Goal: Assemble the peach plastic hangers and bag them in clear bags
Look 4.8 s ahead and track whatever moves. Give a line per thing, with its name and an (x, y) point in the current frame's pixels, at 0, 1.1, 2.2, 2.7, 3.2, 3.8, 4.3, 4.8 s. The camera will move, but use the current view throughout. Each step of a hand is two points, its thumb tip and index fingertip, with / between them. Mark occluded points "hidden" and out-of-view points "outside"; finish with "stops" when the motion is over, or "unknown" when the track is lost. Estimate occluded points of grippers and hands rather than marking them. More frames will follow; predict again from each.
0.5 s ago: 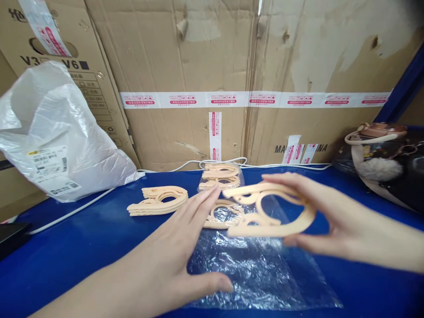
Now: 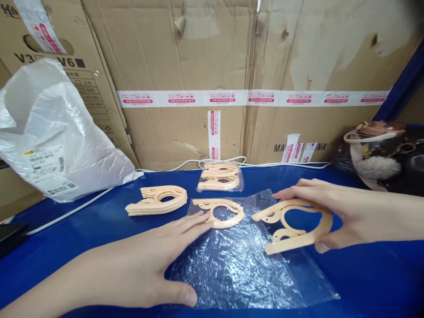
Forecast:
peach folding hanger: (295, 225) (234, 257) (221, 258) (222, 258) (221, 259) stops
peach folding hanger: (158, 197) (158, 197) (158, 197) (158, 197) (158, 197) (158, 198) (159, 196) (238, 235)
left hand: (194, 301)/(211, 221) (211, 289)/(216, 221) (212, 293)/(219, 226) (213, 294)/(218, 225) (200, 280)/(214, 216) (151, 205)/(159, 180) (152, 199)/(158, 183) (221, 255)/(229, 203)
right hand: (316, 242)/(276, 196) (268, 266)/(242, 214) (259, 246)/(237, 207) (260, 247)/(238, 212) (262, 230)/(242, 208) (258, 226)/(250, 198) (260, 212)/(253, 192) (265, 220)/(254, 194)

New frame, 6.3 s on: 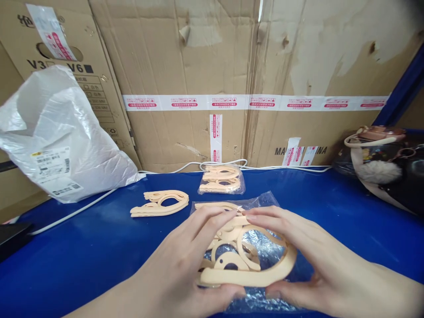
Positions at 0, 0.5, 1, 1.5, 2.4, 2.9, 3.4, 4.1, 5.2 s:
clear plastic bag: (255, 256) (255, 256) (258, 263) (274, 270) (273, 266) (268, 267) (265, 265) (262, 269) (262, 269)
peach folding hanger: (220, 210) (220, 210) (220, 210) (242, 243) (237, 238) (237, 238) (237, 238) (237, 238) hidden
peach folding hanger: (225, 258) (225, 258) (225, 258) (258, 295) (254, 286) stops
peach folding hanger: (250, 250) (313, 211) (282, 220) (253, 228) (246, 225) (238, 227) (236, 225) (225, 225) (225, 225)
peach folding hanger: (161, 201) (161, 201) (161, 201) (161, 201) (161, 201) (161, 201) (161, 201) hidden (246, 229)
left hand: (240, 287)/(242, 215) (192, 205)/(207, 195) (192, 207)/(211, 210) (205, 220)/(220, 223) (205, 218)/(215, 218) (206, 220)/(217, 219) (205, 214)/(210, 217) (190, 202)/(195, 201) (221, 243)/(233, 198)
right hand: (270, 290)/(243, 221) (312, 204)/(289, 172) unknown

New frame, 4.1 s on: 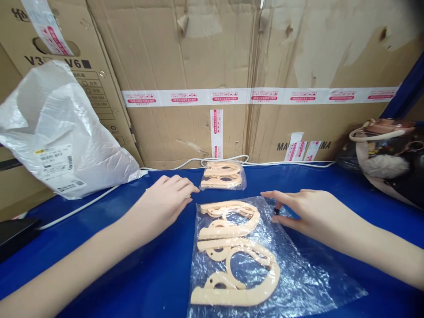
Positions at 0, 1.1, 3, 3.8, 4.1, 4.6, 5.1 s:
clear plastic bag: (260, 261) (260, 261) (258, 259) (251, 257) (250, 257) stops
peach folding hanger: hidden (245, 223) (303, 242) (263, 259) (257, 260) (236, 270) (231, 273)
left hand: (190, 197)/(196, 196) (221, 237)/(234, 193) (191, 294)/(222, 228) (184, 294)/(220, 226) (188, 242)/(210, 229) (196, 245)/(211, 233) (194, 242)/(212, 232)
right hand: (274, 215)/(262, 194) (269, 224)/(254, 220) (336, 268)/(273, 210) (301, 283)/(251, 211) (302, 272)/(255, 210) (280, 276)/(244, 218) (275, 274)/(242, 228)

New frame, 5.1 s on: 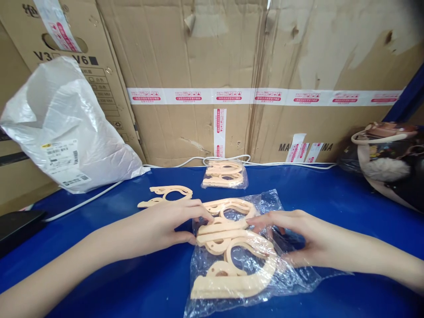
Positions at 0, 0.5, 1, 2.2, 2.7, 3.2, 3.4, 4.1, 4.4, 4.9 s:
clear plastic bag: (250, 253) (251, 253) (246, 234) (247, 236) stops
peach folding hanger: (228, 215) (228, 215) (227, 205) (227, 196) stops
peach folding hanger: (236, 265) (236, 264) (230, 243) (232, 249) stops
peach folding hanger: (167, 195) (167, 195) (167, 195) (186, 180) (248, 210) (303, 190) (301, 208) (255, 213) (252, 213) (235, 216)
left hand: (199, 236)/(216, 227) outside/(157, 309) (195, 266)/(177, 276) (187, 193)/(186, 168) (246, 233)/(251, 187) (237, 246)/(241, 196) (233, 263)/(233, 209) (231, 256)/(231, 207) (231, 234)/(238, 203) (234, 234)/(241, 204)
right hand: (277, 268)/(246, 224) (275, 265)/(246, 222) (265, 248)/(246, 211) (275, 202)/(263, 184) (256, 236)/(239, 182) (313, 205)/(290, 167) (317, 221)/(284, 185) (273, 238)/(253, 191) (285, 226)/(262, 184) (260, 224)/(247, 192)

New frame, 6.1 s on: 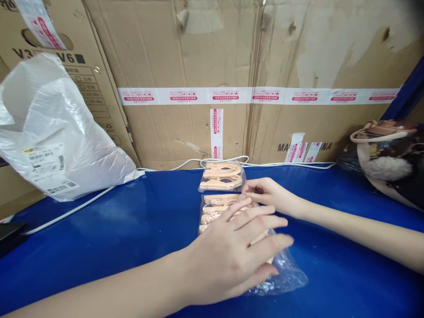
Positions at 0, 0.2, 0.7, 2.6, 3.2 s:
clear plastic bag: (252, 249) (246, 245) (246, 247) (224, 168) (225, 167)
left hand: (278, 268)/(291, 244) (268, 262)/(268, 262) (279, 289)/(267, 249) (213, 158)/(218, 163) (214, 166)/(211, 163)
right hand: (241, 197)/(245, 201) (239, 198)/(246, 189) (252, 223)/(236, 206) (230, 161)/(238, 150) (221, 177)/(222, 154)

